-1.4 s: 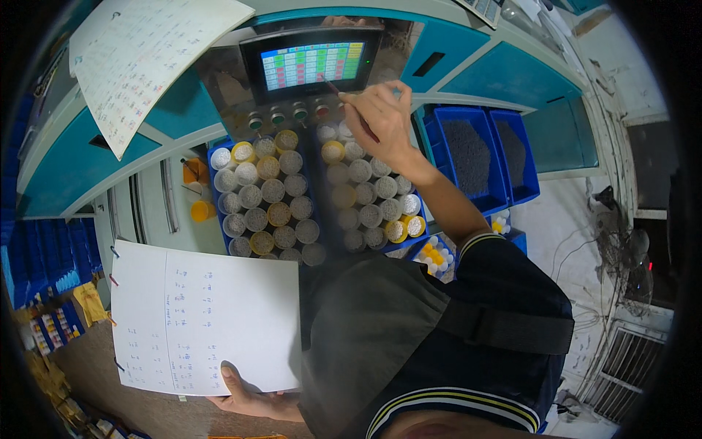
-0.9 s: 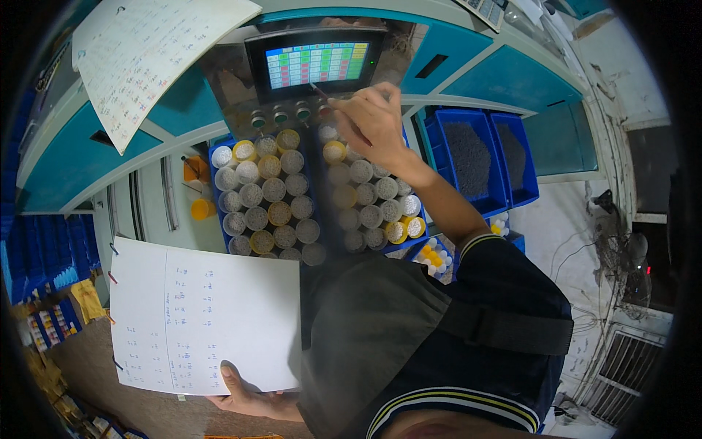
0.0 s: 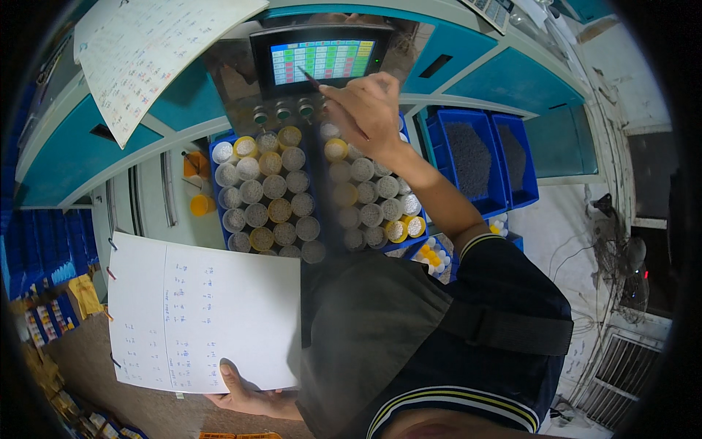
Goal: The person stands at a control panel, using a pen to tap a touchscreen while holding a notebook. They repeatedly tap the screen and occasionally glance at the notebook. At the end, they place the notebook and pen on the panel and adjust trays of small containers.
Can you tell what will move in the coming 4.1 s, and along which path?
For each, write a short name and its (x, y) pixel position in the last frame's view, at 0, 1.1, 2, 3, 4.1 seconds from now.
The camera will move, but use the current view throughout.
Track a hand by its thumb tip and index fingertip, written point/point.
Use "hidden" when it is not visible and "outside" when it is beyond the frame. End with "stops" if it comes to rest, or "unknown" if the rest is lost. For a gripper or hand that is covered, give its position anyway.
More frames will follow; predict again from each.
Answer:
dark red pen: (327, 95) (325, 106) (359, 109) (380, 108) (397, 94)
right hand: (329, 103)/(325, 90) (324, 113)/(319, 101) (358, 111)/(354, 101) (374, 100)/(370, 91) (392, 90)/(392, 79)

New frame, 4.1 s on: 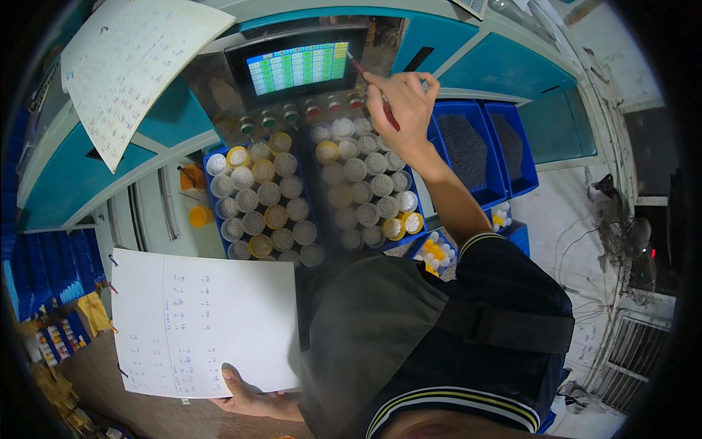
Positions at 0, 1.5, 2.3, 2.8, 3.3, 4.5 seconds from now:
left hand: (219, 366)/(204, 370) (167, 290)/(168, 277) (204, 371)/(204, 359) (337, 243)/(320, 219) (354, 226)/(351, 207) (216, 165)/(216, 162)

